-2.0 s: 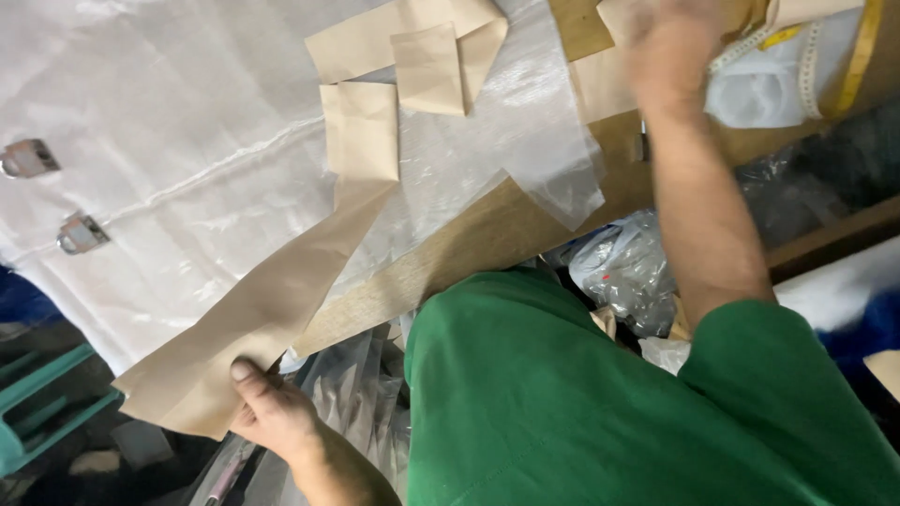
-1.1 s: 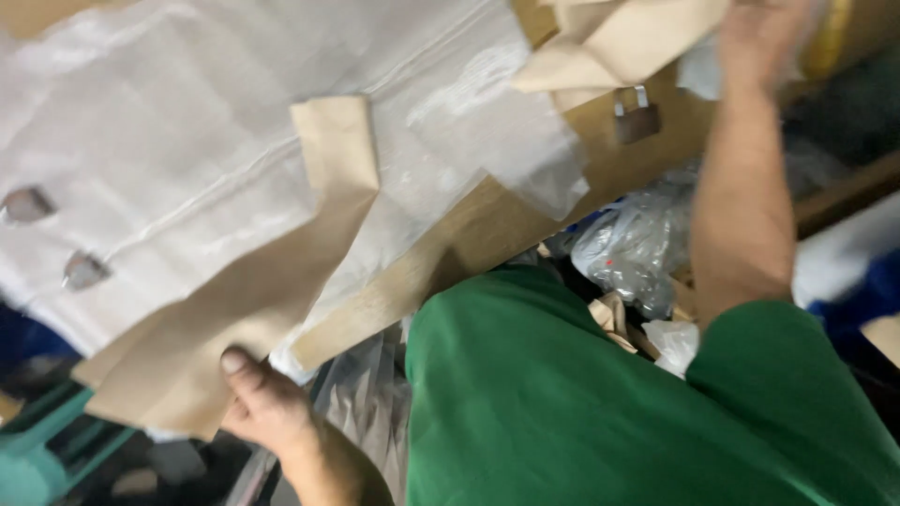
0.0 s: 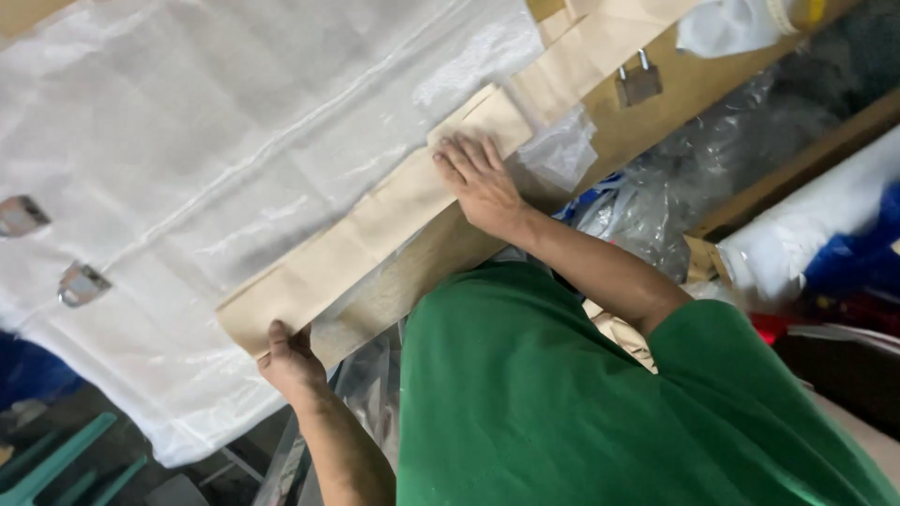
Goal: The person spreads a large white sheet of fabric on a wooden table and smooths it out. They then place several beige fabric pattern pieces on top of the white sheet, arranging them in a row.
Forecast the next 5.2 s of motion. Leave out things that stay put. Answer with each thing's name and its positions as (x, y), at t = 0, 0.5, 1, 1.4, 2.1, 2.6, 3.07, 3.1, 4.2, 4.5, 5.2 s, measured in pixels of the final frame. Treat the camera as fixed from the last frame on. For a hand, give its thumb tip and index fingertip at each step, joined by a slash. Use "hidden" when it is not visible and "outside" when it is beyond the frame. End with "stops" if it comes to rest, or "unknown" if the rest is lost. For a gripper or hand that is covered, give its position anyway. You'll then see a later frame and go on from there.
wide beige fabric pattern piece: (373, 232) (386, 219) (391, 216) (387, 217) (386, 218) (385, 218) (395, 212) (397, 211) (192, 161) (306, 150) (379, 142)
left hand: (271, 324)/(262, 326) (268, 329)/(247, 333) (298, 294)/(272, 286) (319, 285)/(292, 269) (319, 287)/(290, 270) (319, 287)/(291, 270) (366, 256)/(340, 229) (371, 255)/(349, 226) (93, 277)/(102, 264) (220, 279)/(231, 257) (285, 276)/(285, 257)
right hand: (455, 183)/(432, 156) (496, 159)/(504, 126) (470, 154)/(460, 117) (469, 157)/(464, 124) (468, 156)/(456, 128) (468, 155)/(462, 132) (504, 195)/(479, 189) (507, 200)/(480, 193) unknown

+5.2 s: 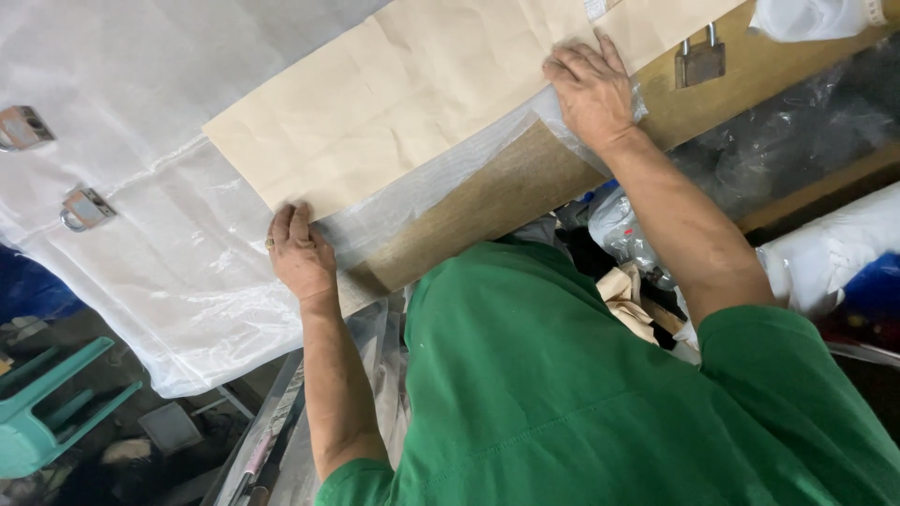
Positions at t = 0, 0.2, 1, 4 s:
left hand: (301, 225)/(304, 205) (305, 225)/(303, 204) (303, 225)/(305, 206) (294, 196)/(266, 181)
right hand: (554, 73)/(544, 62) (561, 69)/(551, 55) (644, 45)/(671, 7) outside

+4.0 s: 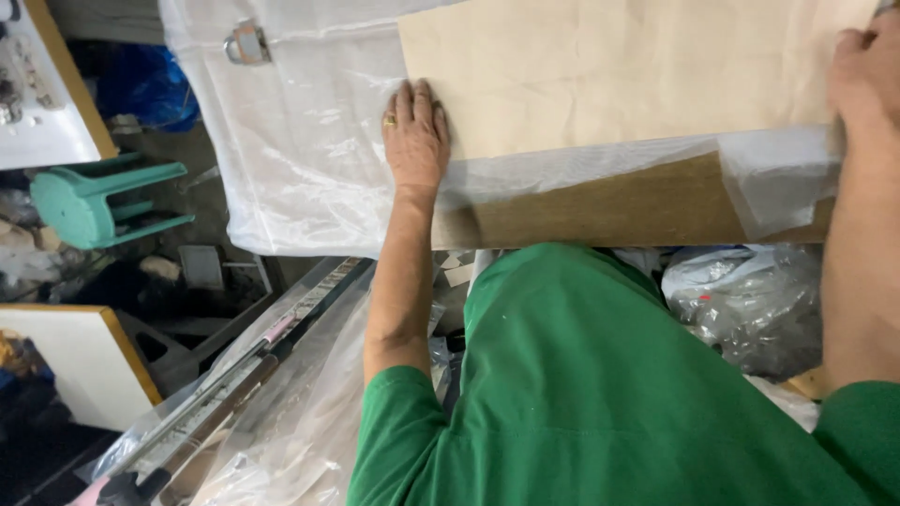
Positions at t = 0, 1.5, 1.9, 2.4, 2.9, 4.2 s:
left hand: (437, 107)/(420, 81) (451, 94)/(429, 66) (456, 95)/(433, 67) (572, 227)/(580, 216) (636, 219)/(626, 215) (744, 200)/(753, 204)
right hand: (852, 29)/(862, 38) (854, 34)/(866, 34) (896, 47)/(889, 61) outside (876, 127)/(891, 129) outside

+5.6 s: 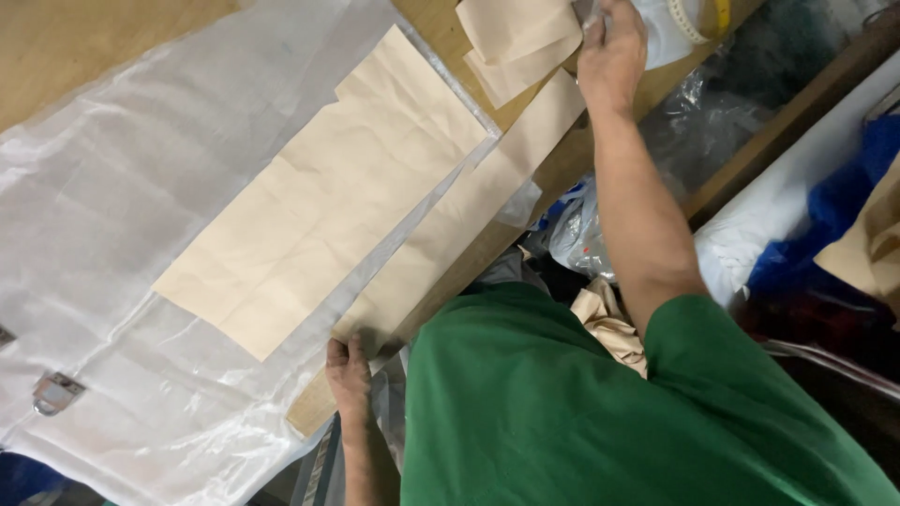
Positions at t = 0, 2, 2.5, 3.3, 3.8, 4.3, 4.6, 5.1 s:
long beige fabric strip: (461, 214) (473, 206) (411, 287) stops
long beige fabric strip: (517, 42) hidden (482, 185) (476, 168) stops
left hand: (354, 336)/(357, 346) (392, 339)/(389, 345) (299, 396)/(297, 392) (287, 380)/(289, 384) (299, 395)/(301, 390) (294, 381)/(298, 382) (299, 377)/(301, 377) (299, 376)/(299, 372)

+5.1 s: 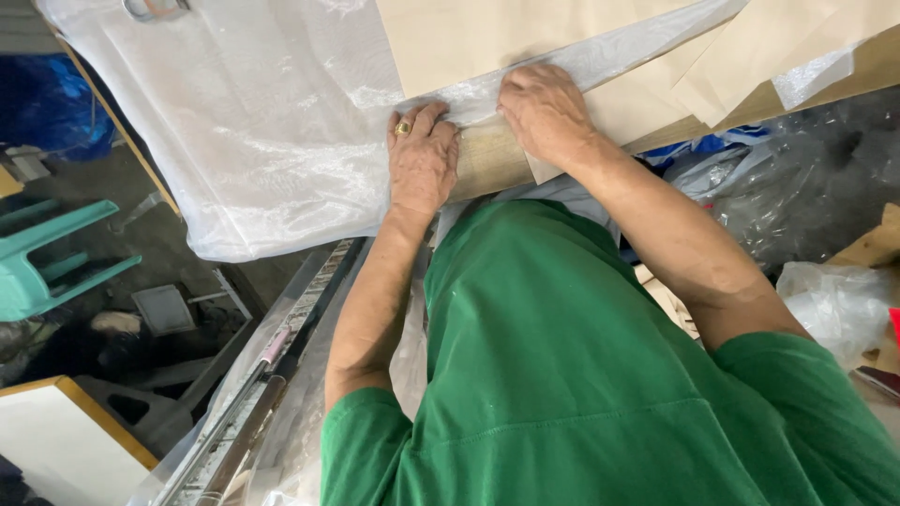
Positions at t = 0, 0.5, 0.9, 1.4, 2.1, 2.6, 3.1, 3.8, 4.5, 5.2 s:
wide beige fabric pattern piece: (534, 28) (534, 28) (534, 28) (534, 28) outside outside outside outside outside outside
left hand: (456, 135)/(454, 132) (459, 135)/(446, 134) (405, 89)/(390, 72) (416, 70)/(382, 50) outside outside outside outside outside (481, 157)/(482, 137)
right hand: (499, 108)/(505, 108) (493, 113)/(501, 112) (485, 97)/(494, 95) (472, 79)/(476, 62) (472, 79)/(478, 64) (471, 74)/(479, 59) (473, 73)/(482, 62) (480, 68)/(479, 64) (484, 63)/(482, 57) (520, 58)/(485, 43)

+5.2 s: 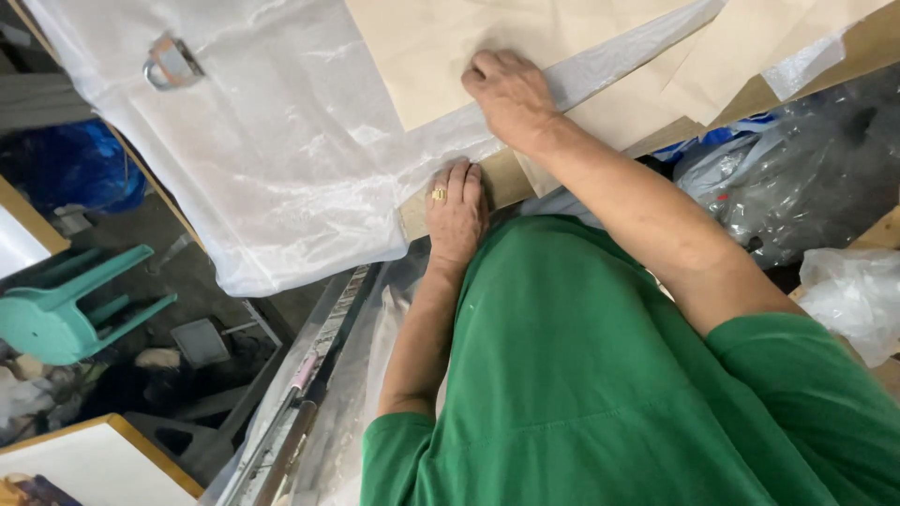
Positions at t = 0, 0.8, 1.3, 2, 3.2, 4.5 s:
long beige fabric strip: (738, 42) (738, 42) (738, 42) outside outside (609, 130)
left hand: (477, 184)/(476, 165) (507, 215)/(500, 197) (549, 204)/(532, 182) (563, 196)/(537, 181) (699, 163)/(667, 109) (507, 275)/(499, 256)
right hand: (505, 88)/(471, 78) (638, 137)/(634, 125) (788, 63)/(789, 46) outside outside (691, 43)/(681, 41)

